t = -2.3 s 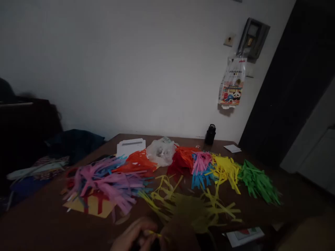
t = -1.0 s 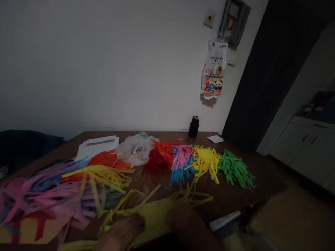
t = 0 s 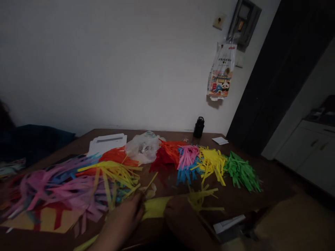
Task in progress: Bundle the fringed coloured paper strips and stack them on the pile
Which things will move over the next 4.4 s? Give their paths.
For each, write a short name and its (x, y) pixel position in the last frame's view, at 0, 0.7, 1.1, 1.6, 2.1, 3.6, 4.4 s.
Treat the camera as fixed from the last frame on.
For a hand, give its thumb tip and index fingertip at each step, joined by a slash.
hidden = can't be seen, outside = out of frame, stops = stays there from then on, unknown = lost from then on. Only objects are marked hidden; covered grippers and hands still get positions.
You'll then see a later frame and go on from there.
left hand: (140, 207)/(145, 199) (148, 219)/(154, 216) (141, 216)/(145, 219) (141, 215)/(149, 215) (143, 216)/(149, 212) (144, 210)/(148, 212) (140, 209)/(146, 206)
right hand: (170, 211)/(168, 219) (160, 213)/(163, 218) (170, 208)/(171, 212) (159, 218)/(161, 217) (153, 209)/(156, 214) (148, 209)/(152, 210) (169, 206)/(167, 207)

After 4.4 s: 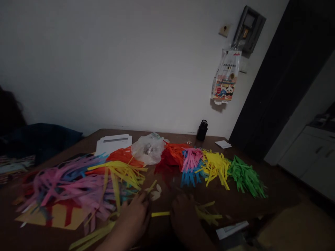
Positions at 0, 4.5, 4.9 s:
yellow fringed paper sheet: (160, 214) (150, 177) (149, 179)
right hand: (173, 208)/(172, 209) (156, 180)/(153, 188) (148, 186)/(150, 186)

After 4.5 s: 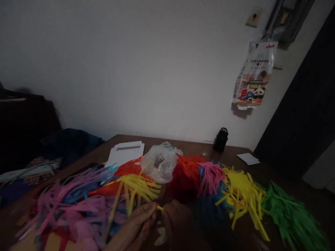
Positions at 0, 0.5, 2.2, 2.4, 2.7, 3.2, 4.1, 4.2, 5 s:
yellow fringed paper sheet: (160, 208) (159, 212) (138, 179) stops
stack of green fringed paper: (291, 215) (291, 215) (291, 215) (291, 215) (291, 215) (267, 195) (273, 211) (274, 212) (278, 218)
right hand: (166, 212)/(163, 222) (157, 219)/(159, 217) unknown

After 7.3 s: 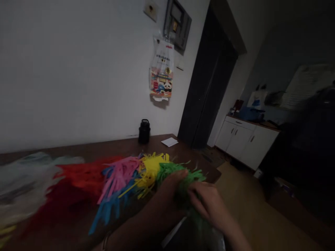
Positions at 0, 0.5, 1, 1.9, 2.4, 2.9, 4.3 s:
green fringed paper sheet: (188, 197) outside outside outside outside outside outside
right hand: (190, 192)/(188, 196) (127, 240)/(121, 223) outside outside/(56, 248) outside outside outside

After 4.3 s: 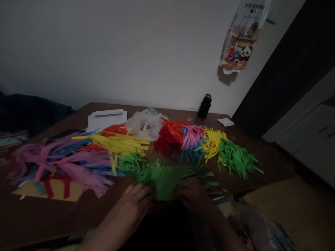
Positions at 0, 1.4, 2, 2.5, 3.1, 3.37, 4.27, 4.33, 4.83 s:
green fringed paper sheet: (166, 182) (172, 181) (172, 181) (172, 181) (169, 175) (165, 181) (163, 179) (163, 181) (169, 182)
left hand: (150, 202)/(156, 203) (159, 195)/(165, 200) (160, 195)/(165, 200) (160, 195)/(165, 200) (162, 194)/(170, 195) (144, 187)/(156, 181) (121, 185)/(132, 181) unknown
right hand: (178, 197)/(177, 198) (181, 197)/(181, 198) (180, 199)/(180, 197) (179, 196)/(177, 195) (172, 192)/(167, 189) (177, 191)/(170, 192) (179, 191)/(173, 193) stops

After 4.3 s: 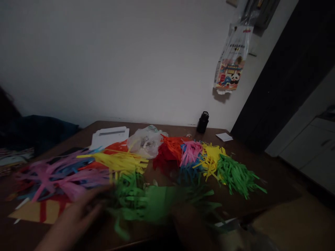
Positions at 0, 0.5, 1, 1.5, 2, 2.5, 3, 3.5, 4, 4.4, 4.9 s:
green fringed paper sheet: (161, 202) (167, 203) (166, 201) (161, 202) (161, 204) (158, 204) (163, 206) (160, 208) (166, 208) (164, 203) (160, 204)
right hand: (177, 214)/(171, 217) (178, 215)/(172, 218) (178, 189)/(176, 191) (165, 203)/(166, 207) (173, 202)/(171, 204) (165, 201)/(167, 204) (168, 204)/(168, 207) (171, 204)/(171, 208) (174, 205)/(171, 205) (178, 193)/(177, 197) (166, 198)/(167, 203)

